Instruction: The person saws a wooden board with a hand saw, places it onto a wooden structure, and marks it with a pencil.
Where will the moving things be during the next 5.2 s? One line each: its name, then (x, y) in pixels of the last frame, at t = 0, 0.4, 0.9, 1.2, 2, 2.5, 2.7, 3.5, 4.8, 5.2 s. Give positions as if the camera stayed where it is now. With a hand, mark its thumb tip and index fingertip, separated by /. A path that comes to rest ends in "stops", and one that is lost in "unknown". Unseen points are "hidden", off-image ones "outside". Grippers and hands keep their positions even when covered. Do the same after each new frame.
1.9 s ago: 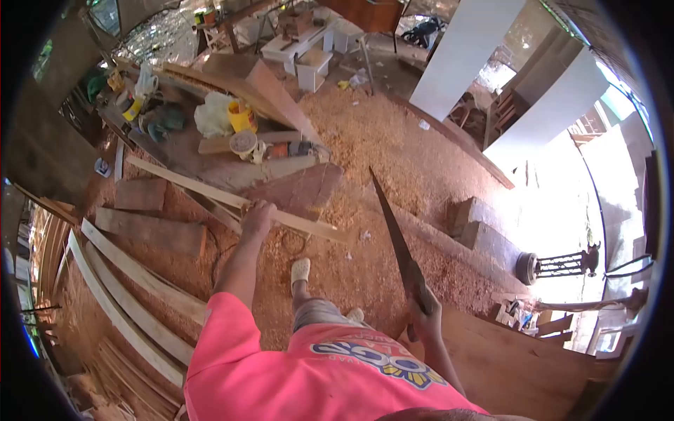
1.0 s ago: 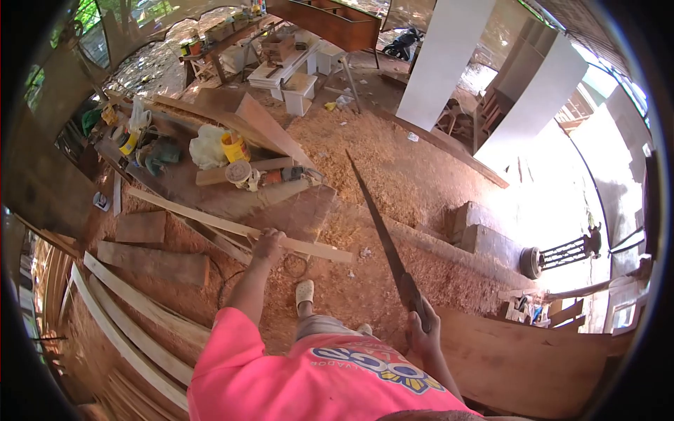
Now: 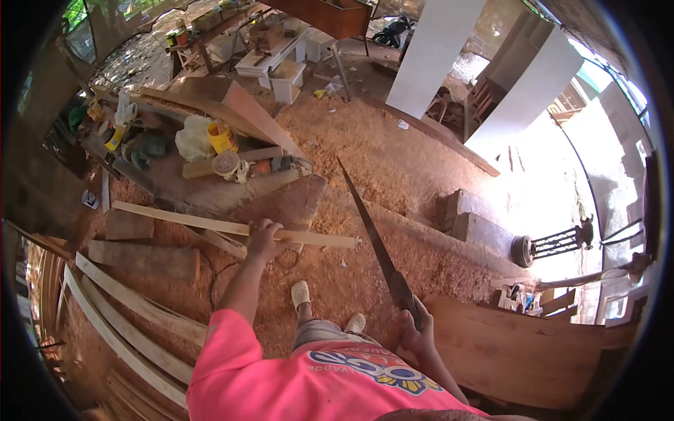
hand saw: (384, 258) (364, 245) (360, 232) (365, 230) (431, 247) (410, 242) (398, 238) (390, 241) (350, 235) (360, 232)
long pale wooden board: (234, 228) (226, 228) (210, 241) (171, 221) (220, 219) (251, 232) (254, 225) (262, 220) (236, 232) (241, 234)
left hand: (287, 241)/(278, 227) (223, 215)/(202, 228) (204, 226)/(203, 234) (175, 211)/(171, 218) (177, 181)/(180, 191) (241, 215)/(235, 227) (241, 209)/(231, 222) (259, 205)/(240, 212) (272, 222)/(268, 220) (281, 216)/(277, 211)
right hand: (404, 312)/(404, 295) (378, 295)/(381, 284) (373, 280)/(377, 270) (379, 275)/(381, 264) (443, 282)/(439, 290) (428, 283)/(423, 282) (415, 283)/(413, 280) (423, 286)/(422, 276) (395, 254)/(387, 244) (397, 249)/(390, 237)

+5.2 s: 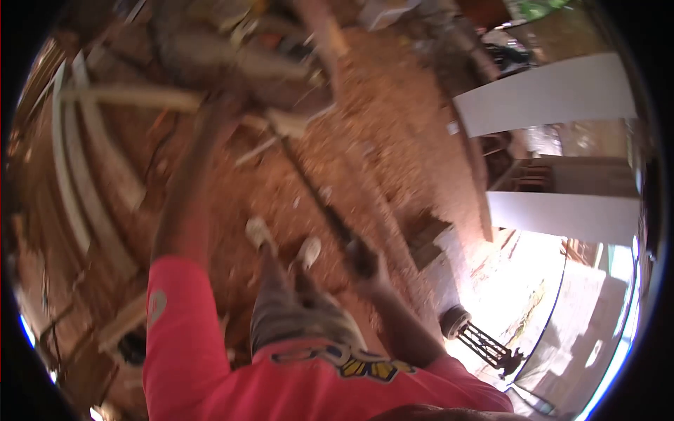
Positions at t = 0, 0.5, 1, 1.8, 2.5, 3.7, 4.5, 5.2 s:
hand saw: (316, 197) (308, 171) (341, 159) (339, 150) (333, 144) (334, 143) (355, 168) (322, 134)
long pale wooden board: (184, 101) (172, 105) (178, 114) (183, 116) (192, 113) (188, 115) (192, 114) (193, 114)
right hand: (343, 256)/(347, 233) (344, 242)/(350, 214) (387, 212)/(381, 187) (379, 194)/(371, 168) (370, 184)/(360, 163) (363, 185)/(353, 163) (394, 212)/(386, 187) (344, 173)/(335, 143)

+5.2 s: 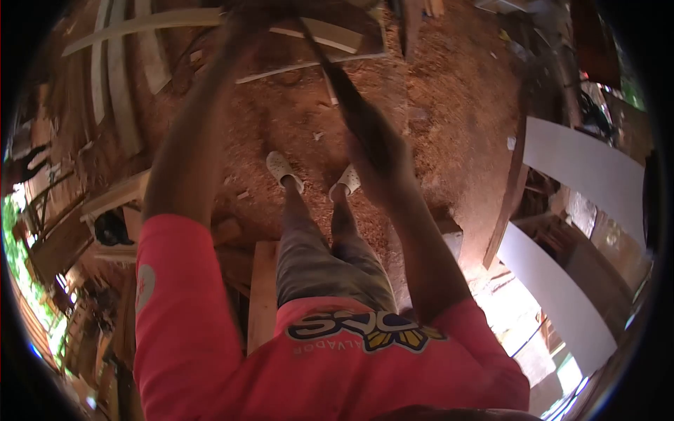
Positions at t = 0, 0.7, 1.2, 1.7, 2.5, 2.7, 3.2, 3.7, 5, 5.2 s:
hand saw: (342, 86) (332, 37) (305, 16) (297, 32) (296, 27) (300, 31) (303, 38) (308, 32) (312, 45) (356, 144)
long pale wooden board: (205, 17) (197, 21) (211, 14) (195, 8) (201, 10) (200, 11) (198, 11) (200, 12) (206, 15) (207, 15)
left hand: (272, 17)/(272, 16) (255, 15)/(252, 2) (285, 7)/outside (274, 4)/(270, 0) (275, 9)/(268, 3) (275, 7)/(269, 2) (278, 11)/(267, 6) (283, 10)/(269, 2) (273, 7)/(271, 7) (274, 4)/(271, 5)
right hand: (350, 148)/(355, 104) (340, 86)/(340, 65) (331, 80)/(324, 41) (318, 94)/(321, 43) (323, 97)/(328, 69) (325, 99)/(333, 74) (316, 103)/(335, 66) (329, 96)/(340, 65) (326, 110)/(334, 90) (394, 261)/(398, 224)

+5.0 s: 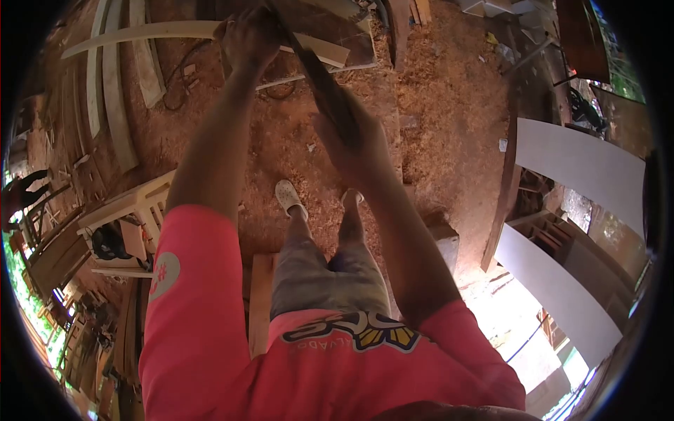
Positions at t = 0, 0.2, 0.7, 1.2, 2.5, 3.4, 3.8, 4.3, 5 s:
hand saw: (305, 58) (350, 152) (332, 118) (300, 54) (326, 111) (334, 120) (350, 158) (338, 133) (342, 150)
right hand: (319, 120)/(326, 101) (391, 264)/(392, 228) (358, 197)/(352, 164) (319, 125)/(323, 93) (347, 187)/(347, 155) (364, 196)/(358, 160) (393, 269)/(390, 242) (360, 218)/(358, 185) (378, 267)/(377, 234)

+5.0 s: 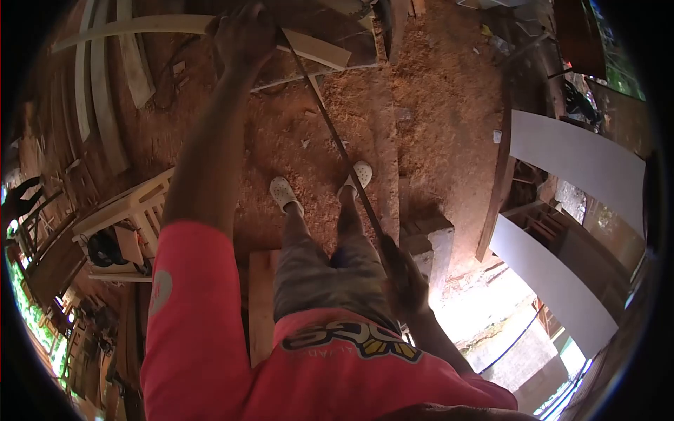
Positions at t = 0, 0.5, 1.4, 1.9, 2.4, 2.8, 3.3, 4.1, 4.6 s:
hand saw: (345, 156) (327, 121) (317, 66) (318, 79) (342, 129) (346, 143) (327, 97) (351, 142) (350, 170)
right hand: (384, 273)/(383, 243) (344, 199)/(348, 160) (334, 139)/(334, 103) (337, 153)/(339, 115) (374, 217)/(368, 181) (379, 243)/(378, 212) (350, 181)/(346, 150) (389, 255)/(389, 225) (383, 262)/(383, 236)

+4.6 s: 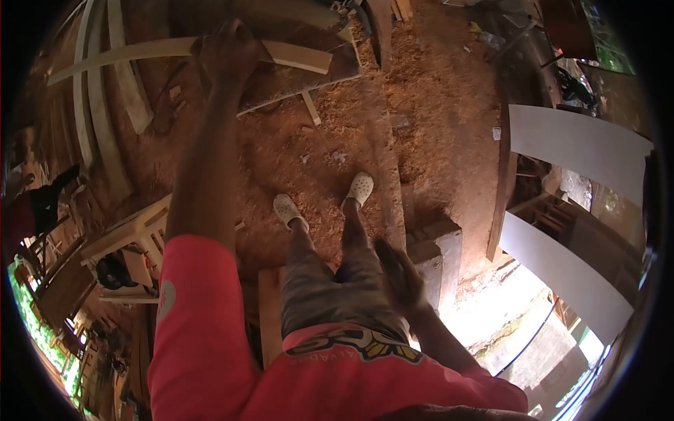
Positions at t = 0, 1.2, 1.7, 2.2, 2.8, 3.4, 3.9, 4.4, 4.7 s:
hand saw: (342, 184) (369, 180) (335, 134) (308, 111) (297, 98) (313, 99) (289, 71) (285, 52) (274, 26)
long pale wooden board: (185, 46) (181, 53) (197, 51) (171, 51) (151, 48) (159, 42) (161, 37) (151, 32) (121, 33)
left hand: (242, 29)/(239, 30) (242, 28)/(237, 25) (240, 29)/(235, 27) (242, 33)/(238, 31) (239, 31)/(239, 31) (238, 32)/(237, 35) (235, 36)/(236, 37) (241, 26)/(242, 27) (227, 47)/(217, 34)
right hand: (382, 274)/(379, 248) (396, 270)/(403, 239) (374, 219)/(384, 194) (333, 179)/(333, 148) (329, 171)/(332, 139) (353, 183)/(364, 145) (336, 155)/(338, 115) (324, 124)/(324, 120) (339, 106)/(339, 105)

